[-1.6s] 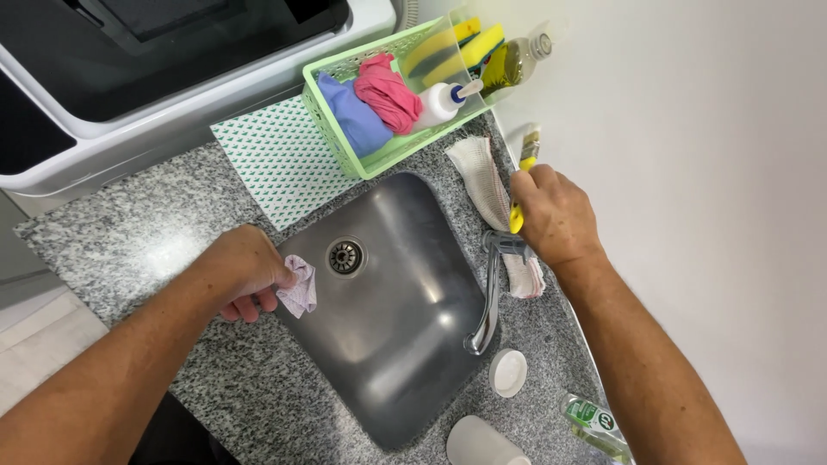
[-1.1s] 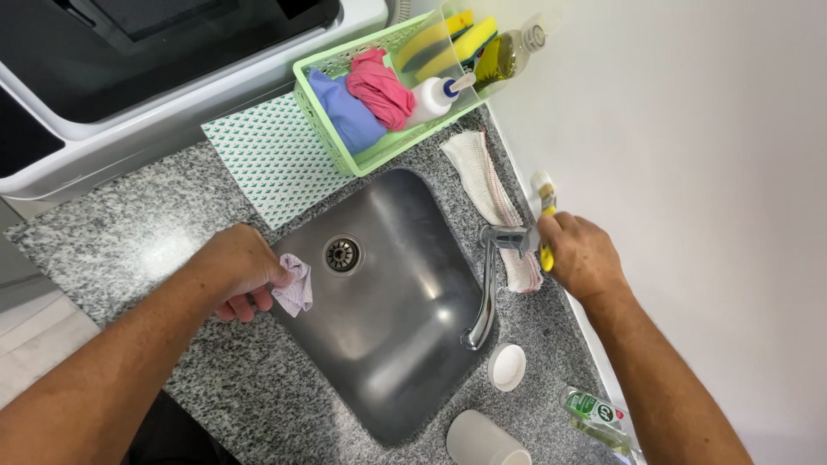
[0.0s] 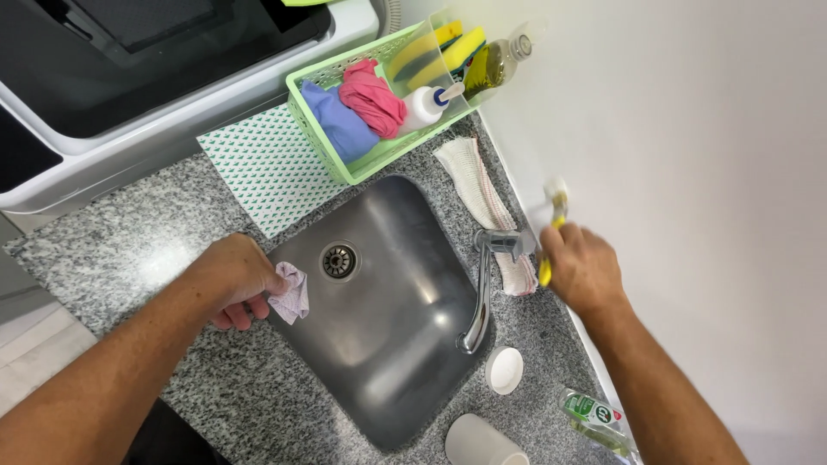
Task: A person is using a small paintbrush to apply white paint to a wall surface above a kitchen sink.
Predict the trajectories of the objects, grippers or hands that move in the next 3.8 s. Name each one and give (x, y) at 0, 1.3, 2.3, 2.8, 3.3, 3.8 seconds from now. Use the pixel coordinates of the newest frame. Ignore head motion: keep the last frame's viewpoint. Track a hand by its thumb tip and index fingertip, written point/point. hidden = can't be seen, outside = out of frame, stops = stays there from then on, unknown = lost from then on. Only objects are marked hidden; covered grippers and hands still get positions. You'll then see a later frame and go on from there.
yellow-handled paintbrush: (556, 227) (553, 252) (563, 246) (627, 397) outside outside
small crumpled pale pink rag: (289, 292) (292, 296) (294, 301) (282, 300) (271, 298) (265, 295)
right hand: (546, 247)/(551, 246) (577, 248)/(576, 246) (599, 236)/(589, 240) (618, 382)/(615, 379) outside outside

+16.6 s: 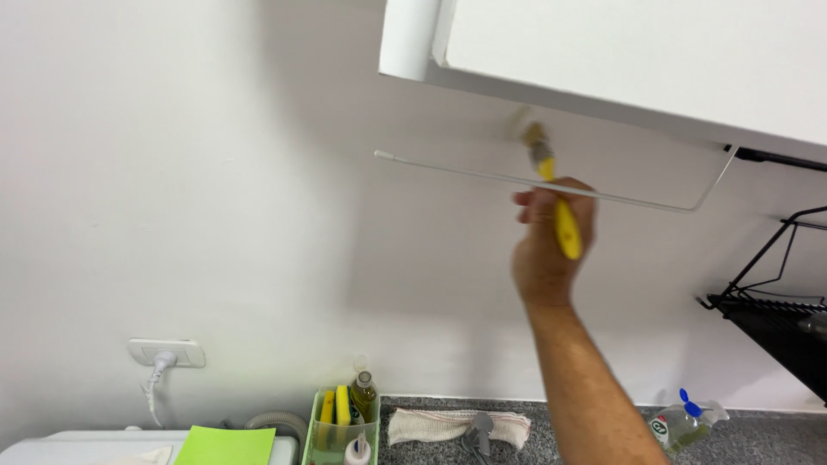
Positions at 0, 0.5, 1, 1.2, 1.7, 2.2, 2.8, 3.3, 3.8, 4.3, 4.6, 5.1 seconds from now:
yellow-handled paintbrush: (550, 183) (674, 441) outside outside outside outside outside outside outside outside stops
right hand: (547, 189)/(548, 188) (691, 462)/(679, 439) outside outside outside outside outside outside outside outside outside outside

